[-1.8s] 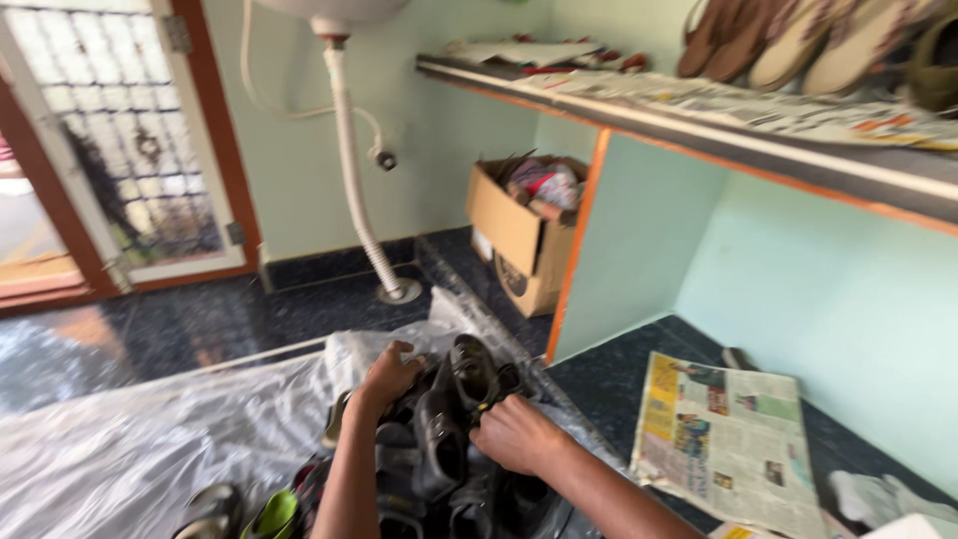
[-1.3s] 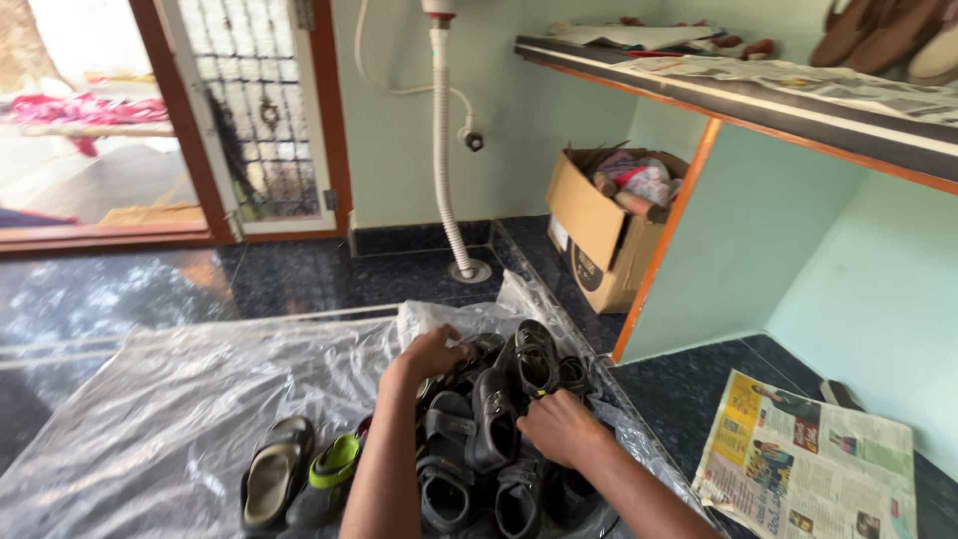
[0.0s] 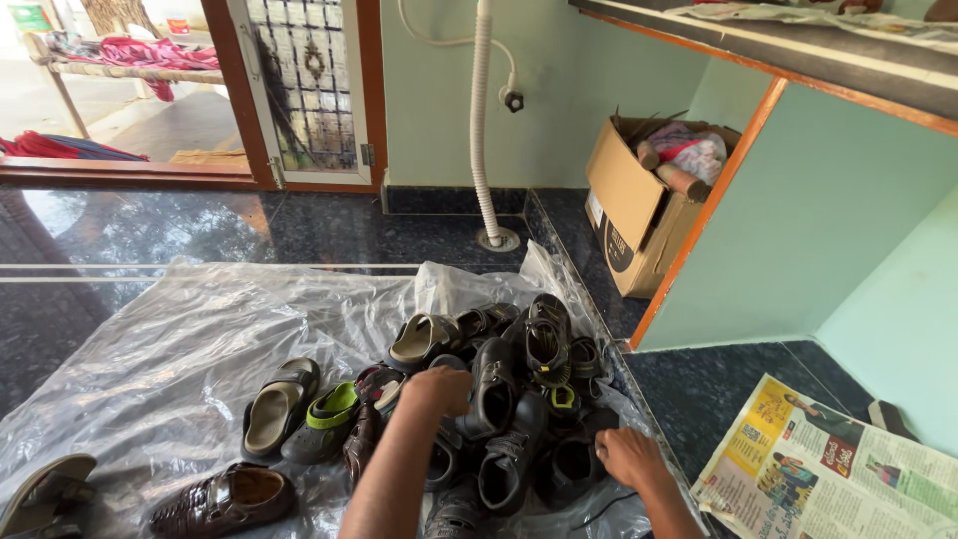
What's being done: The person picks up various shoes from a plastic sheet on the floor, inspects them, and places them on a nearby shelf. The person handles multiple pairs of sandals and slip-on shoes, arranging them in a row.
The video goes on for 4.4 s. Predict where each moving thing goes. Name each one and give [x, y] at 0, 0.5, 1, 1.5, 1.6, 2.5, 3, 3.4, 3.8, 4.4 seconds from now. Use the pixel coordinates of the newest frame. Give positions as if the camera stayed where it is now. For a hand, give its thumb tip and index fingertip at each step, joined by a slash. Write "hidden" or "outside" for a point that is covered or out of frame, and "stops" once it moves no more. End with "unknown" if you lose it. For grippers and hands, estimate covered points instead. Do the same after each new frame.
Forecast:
black strap sandal with yellow markings: [548, 338] [548, 338] [547, 329] [547, 336] [545, 339] [545, 349] [478, 263] [515, 259] [550, 251] [614, 311]
left hand: [465, 413]/[462, 397] [498, 421]/[500, 391] [468, 438]/[492, 410] [470, 443]/[495, 415] [471, 445]/[495, 417] [538, 358]/[515, 357] [459, 283]/[510, 287] [482, 290]/[532, 293] [510, 269]/[550, 271] [574, 316]/[599, 320]
right hand: [601, 451]/[604, 451] [560, 393]/[571, 366] [545, 384]/[551, 370] [562, 401]/[565, 382] [562, 404]/[561, 384] [558, 340]/[557, 344] [494, 357]/[507, 299] [477, 393]/[492, 322] [548, 388]/[557, 344] [600, 426]/[620, 358]

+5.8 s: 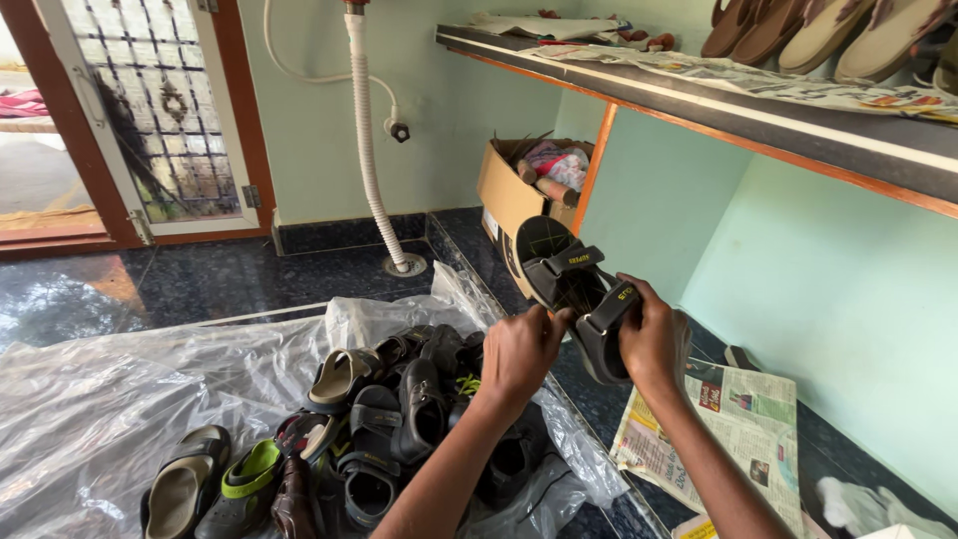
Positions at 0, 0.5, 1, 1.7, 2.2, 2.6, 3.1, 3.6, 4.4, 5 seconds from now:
black strap sandal with yellow markings: [581, 296] [564, 349] [550, 321] [624, 346] [628, 406] [628, 370] [613, 338] [602, 346] [568, 347] [582, 349]
left hand: [560, 327]/[540, 345] [579, 411]/[601, 363] [549, 354]/[562, 312] [521, 381]/[541, 341] [528, 465]/[579, 449] [551, 416]/[565, 393] [535, 358]/[541, 311] [568, 352]/[549, 351] [543, 291]/[556, 320] [554, 299]/[563, 310]
right hand: [631, 312]/[621, 274] [621, 337]/[596, 312] [613, 327]/[589, 296] [671, 328]/[647, 309] [640, 359]/[602, 366] [648, 333]/[618, 327] [649, 309]/[628, 287] [643, 326]/[618, 307] [604, 335]/[585, 320] [635, 316]/[607, 304]

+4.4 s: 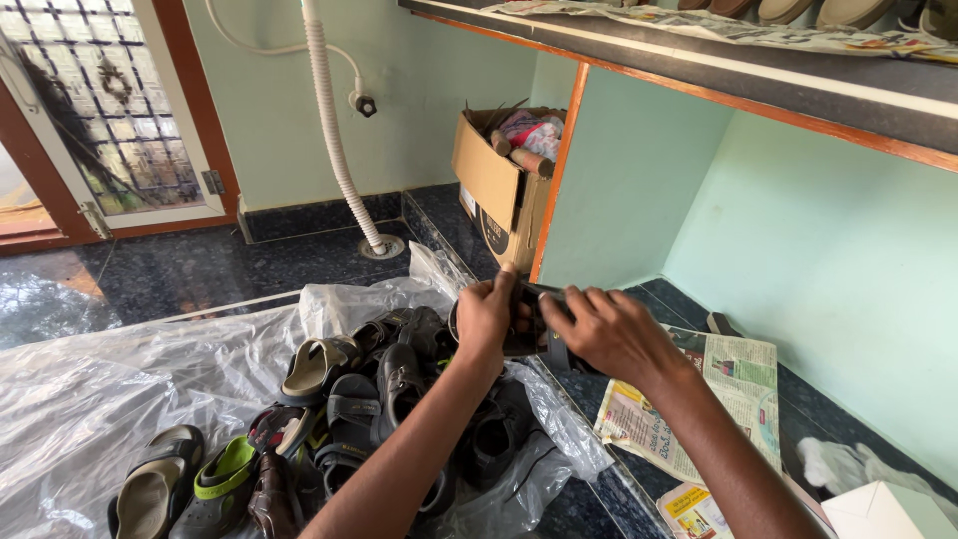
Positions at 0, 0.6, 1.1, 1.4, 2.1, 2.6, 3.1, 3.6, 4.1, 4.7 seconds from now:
black strap sandal with yellow markings: [536, 322] [549, 324] [551, 305] [567, 294] [588, 243] [574, 195] [679, 134] [756, 29] outside outside
left hand: [508, 267]/[523, 296] [520, 274]/[530, 285] [540, 293]/[530, 251] [553, 341]/[560, 297] [592, 326]/[544, 275] [540, 266]/[516, 197] [596, 206]/[596, 155] [648, 168]/[636, 73] outside outside
right hand: [572, 308]/[552, 294] [602, 287]/[574, 276] [580, 310]/[573, 286] [611, 302]/[600, 279] [614, 260]/[619, 224] [578, 265]/[627, 188] [646, 241]/[672, 205] [677, 172]/[682, 145] outside outside

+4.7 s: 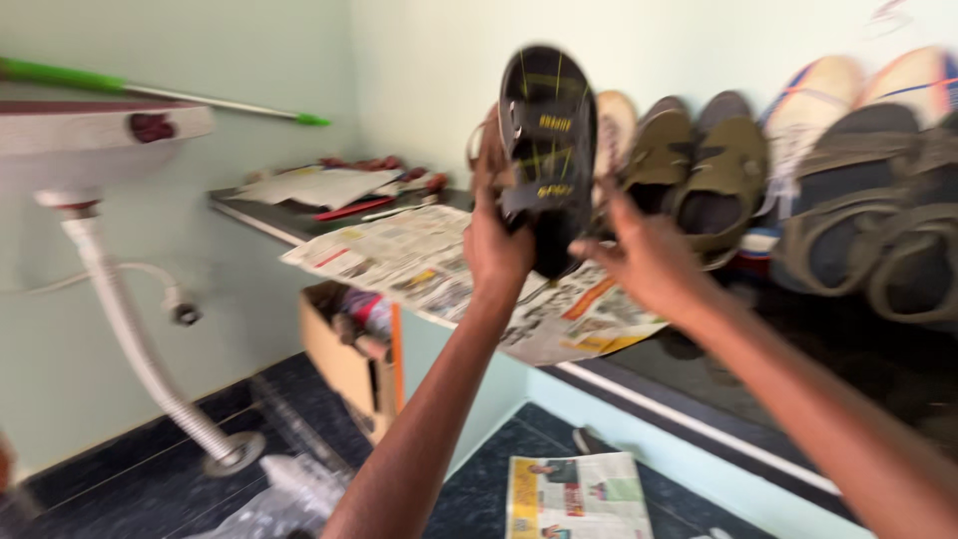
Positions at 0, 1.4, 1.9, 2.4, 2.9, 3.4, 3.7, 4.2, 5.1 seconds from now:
black strap sandal with yellow markings: [546, 157] [579, 181] [596, 178] [600, 181] [601, 182] [595, 180] stops
left hand: [526, 218]/[496, 184] [563, 185]/[551, 184] [567, 198]/[566, 190] [563, 204]/[560, 192] [562, 206]/[555, 198] [553, 180]/[524, 178] [528, 116]/[514, 111] [457, 210]/[455, 204] [235, 402]/[230, 394]
right hand: [580, 251]/[610, 178] [603, 190]/[605, 186] [567, 204]/[579, 164] [570, 221]/[582, 178] [566, 225]/[579, 186] [566, 215]/[578, 176] [545, 221]/[549, 193] [480, 286]/[490, 272] [338, 381]/[343, 360]

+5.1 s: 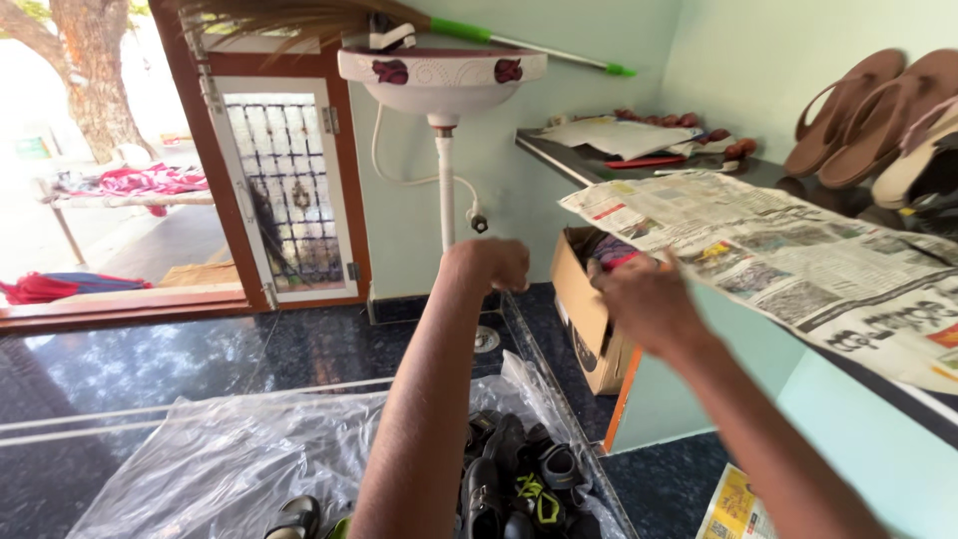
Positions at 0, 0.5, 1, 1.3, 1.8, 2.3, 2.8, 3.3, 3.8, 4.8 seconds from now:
black strap sandal with yellow markings: hidden hidden [465, 419] [465, 419] [465, 419] [465, 419] [461, 420] [470, 392] [532, 382] [745, 527]
left hand: [518, 289]/[512, 283] [505, 403]/[504, 395] [544, 462]/[542, 449] [509, 515]/[511, 497] [512, 504]/[517, 485] [486, 448]/[485, 449] [479, 446]/[475, 438] [467, 420]/[461, 407] [521, 381]/[510, 380] outside/[726, 521]
right hand: [597, 300]/[603, 285] [569, 437]/[570, 419] [568, 489]/[575, 475] [540, 514]/[550, 503] [502, 523]/[516, 493] [494, 527]/[508, 501] [493, 520]/[507, 491] [492, 517]/[505, 490] [527, 502]/[537, 475] [784, 502]/[738, 472]

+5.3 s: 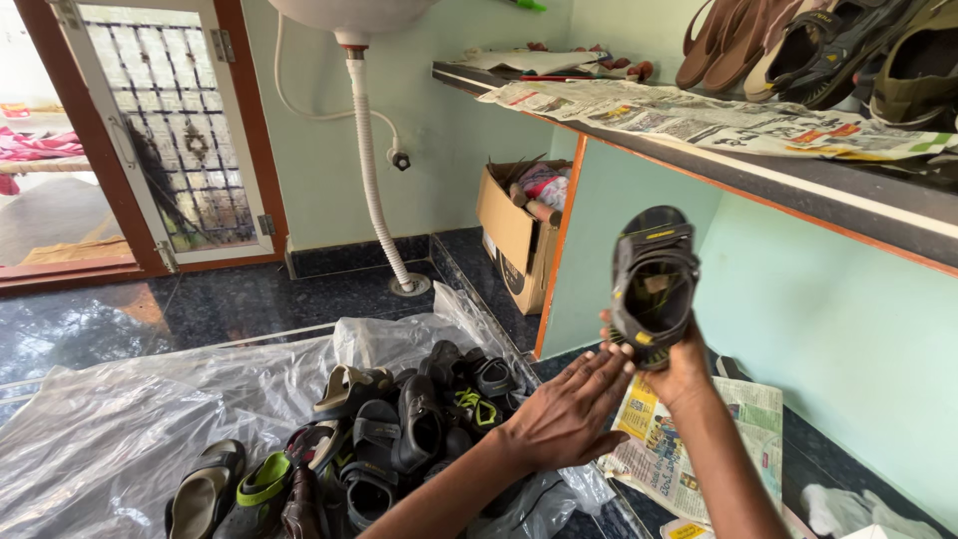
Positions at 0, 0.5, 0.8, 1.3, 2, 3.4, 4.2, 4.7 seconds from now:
black strap sandal with yellow markings: [653, 284] [641, 296] [629, 291] [633, 290] [630, 342] [641, 433] [597, 367] [581, 361]
left hand: [623, 435]/[624, 366] [651, 422]/[649, 356] [644, 415]/[638, 370] [628, 392]/[648, 338] [579, 414]/[605, 358] [549, 443]/[580, 443] [546, 361]/[537, 313] [561, 330]/[549, 320]
right hand: [667, 292]/[630, 292] [656, 315]/[616, 319] [662, 316]/[622, 325] [667, 310]/[629, 311] [645, 372]/[619, 373] [669, 413]/[649, 434] [612, 365]/[591, 389] [616, 344]/[596, 351]

